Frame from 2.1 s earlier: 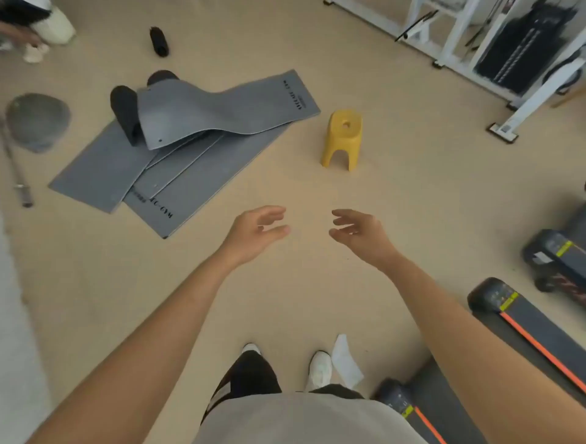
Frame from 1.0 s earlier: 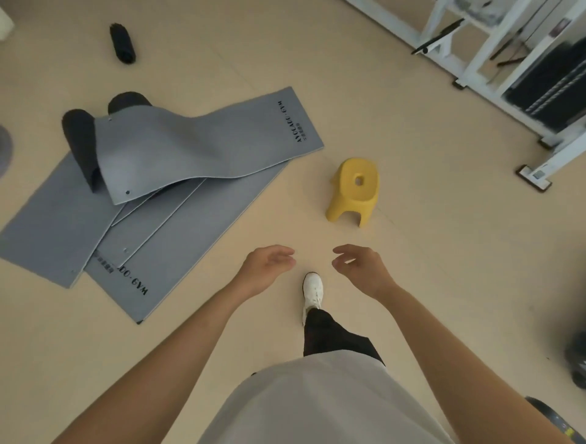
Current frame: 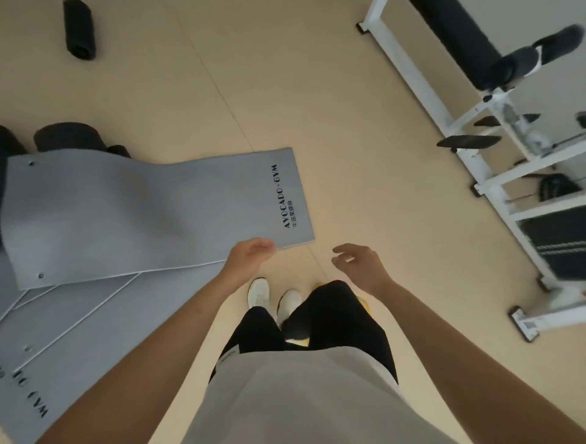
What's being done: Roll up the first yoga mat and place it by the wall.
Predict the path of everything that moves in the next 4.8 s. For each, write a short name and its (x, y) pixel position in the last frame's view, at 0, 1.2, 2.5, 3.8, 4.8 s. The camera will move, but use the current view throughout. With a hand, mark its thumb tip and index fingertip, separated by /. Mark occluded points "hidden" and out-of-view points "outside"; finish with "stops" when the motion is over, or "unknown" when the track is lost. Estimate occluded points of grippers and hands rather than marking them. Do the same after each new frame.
grey yoga mat with black underside: (160, 212) (257, 209) (228, 213) (231, 248) (234, 260)
left hand: (274, 250)/(276, 246) (314, 216)/(291, 207) (271, 217)/(269, 215) (265, 279)/(256, 267) (269, 286)/(256, 286)
right hand: (334, 260)/(332, 255) (302, 196)/(304, 195) (285, 194)/(266, 189) (278, 253)/(267, 242) (279, 257)/(270, 254)

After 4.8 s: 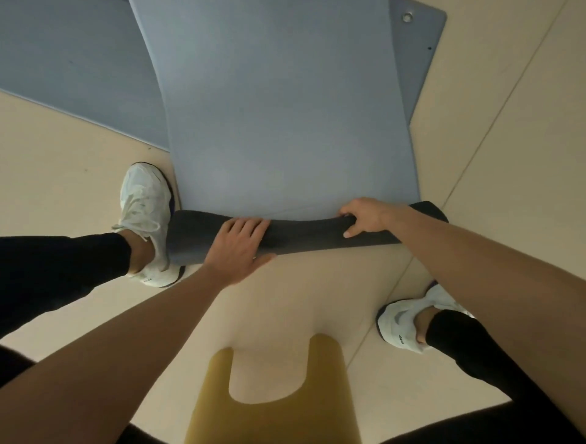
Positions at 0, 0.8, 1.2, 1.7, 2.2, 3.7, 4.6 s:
grey yoga mat with black underside: (288, 146) (286, 148) (290, 136) (272, 128) (257, 125) (272, 131) (272, 121)
left hand: (273, 249)/(262, 222) (267, 193)/(262, 183) (280, 226)/(273, 187) (262, 219)/(253, 199) (260, 204)/(253, 177) (250, 229)/(268, 185) (254, 210)/(270, 162)
right hand: (344, 236)/(338, 217) (327, 239)/(311, 191) (326, 214)/(307, 179) (302, 214)/(298, 167) (304, 237)/(282, 177) (330, 228)/(298, 182) (323, 225)/(312, 175)

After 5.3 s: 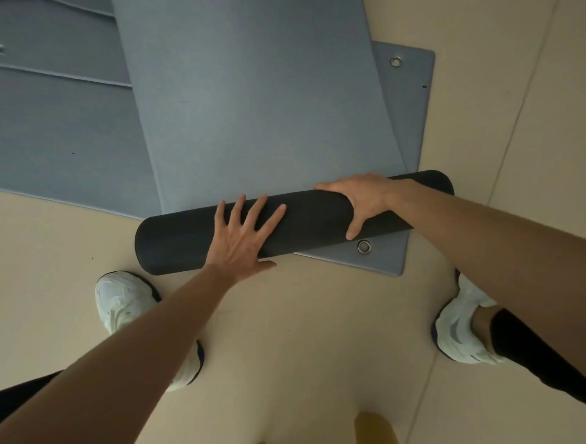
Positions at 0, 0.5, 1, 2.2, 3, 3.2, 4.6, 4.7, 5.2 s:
grey yoga mat with black underside: (279, 156) (275, 152) (275, 141) (272, 175) (275, 148) (276, 143) (289, 225) (283, 220) (284, 205)
left hand: (276, 268)/(277, 203) (269, 233)/(278, 176) (262, 229)/(268, 168) (266, 258)/(268, 205) (280, 243)/(273, 168) (271, 232)/(272, 158) (291, 319)/(287, 253) (293, 303)/(284, 237) (282, 256)/(277, 189)
right hand: (349, 245)/(314, 189) (340, 242)/(320, 188) (341, 212)/(308, 161) (337, 270)/(322, 225) (319, 203)/(318, 159) (336, 226)/(311, 164) (356, 265)/(320, 216) (347, 248)/(329, 196) (343, 264)/(311, 205)

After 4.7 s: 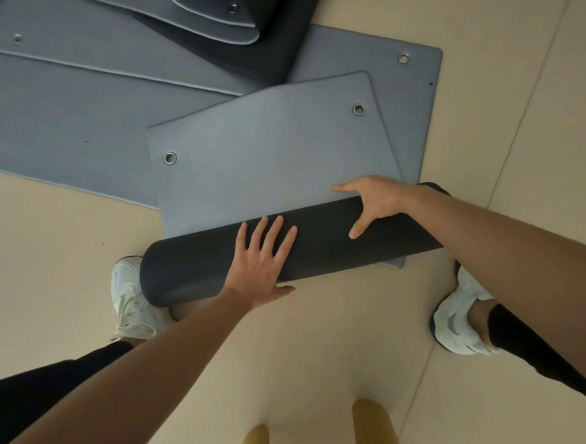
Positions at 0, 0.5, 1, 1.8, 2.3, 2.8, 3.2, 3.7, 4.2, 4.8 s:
grey yoga mat with black underside: (288, 211) (290, 196) (288, 177) (291, 192) (296, 227) (300, 197) (289, 180) (289, 174) (183, 132) (27, 358)
left hand: (296, 290)/(289, 226) (287, 244)/(284, 180) (273, 248)/(268, 172) (271, 241)/(271, 173) (279, 269)/(283, 201) (299, 236)/(289, 165) (288, 185)/(276, 159) (292, 205)/(268, 159) (236, 139)/outside (45, 301)/outside
right hand: (350, 239)/(334, 188) (345, 255)/(316, 196) (334, 201)/(318, 139) (350, 220)/(318, 164) (353, 249)/(323, 189) (391, 187)/(426, 140) (412, 152)/(425, 143) (414, 136)/(437, 110) outside unknown

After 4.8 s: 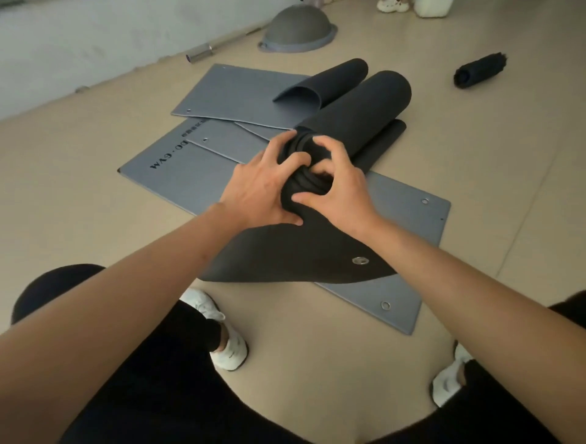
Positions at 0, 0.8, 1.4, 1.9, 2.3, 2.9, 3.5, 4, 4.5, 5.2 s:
grey yoga mat with black underside: (298, 233) (288, 203) (297, 219) (299, 272) (305, 335) (306, 314) (156, 229) (104, 171) (48, 125) (16, 136)
left hand: (302, 223)/(307, 160) (250, 221)/(205, 171) (293, 171)/(264, 138) (306, 129)/(289, 146) (289, 174)/(276, 166) (62, 27)/(93, 33) outside outside outside outside
right hand: (294, 201)/(314, 144) (341, 158)/(346, 144) (342, 113)/(322, 144) (338, 134)/(341, 121) (355, 177)/(357, 162) (199, 6)/(219, 12) outside outside outside outside

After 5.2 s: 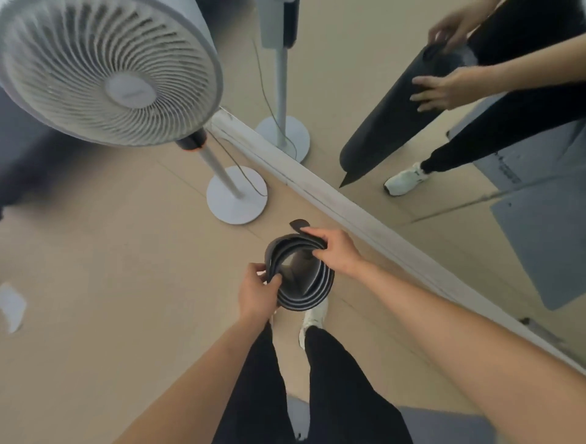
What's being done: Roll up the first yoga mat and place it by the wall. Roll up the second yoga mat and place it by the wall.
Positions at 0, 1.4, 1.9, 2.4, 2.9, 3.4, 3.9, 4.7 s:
grey yoga mat with black underside: (299, 270) (287, 190) (313, 187) (294, 185) (294, 185) (294, 185) (294, 185) hidden
left hand: (277, 276)/(266, 269) (275, 183)/(256, 185) (294, 192)/(281, 180) (290, 199)/(278, 195) (307, 332)/(310, 329) outside outside outside
right hand: (316, 255)/(303, 231) (298, 187)/(302, 182) (322, 175)/(328, 173) (330, 214)/(338, 211) (334, 375)/(337, 366) outside outside outside

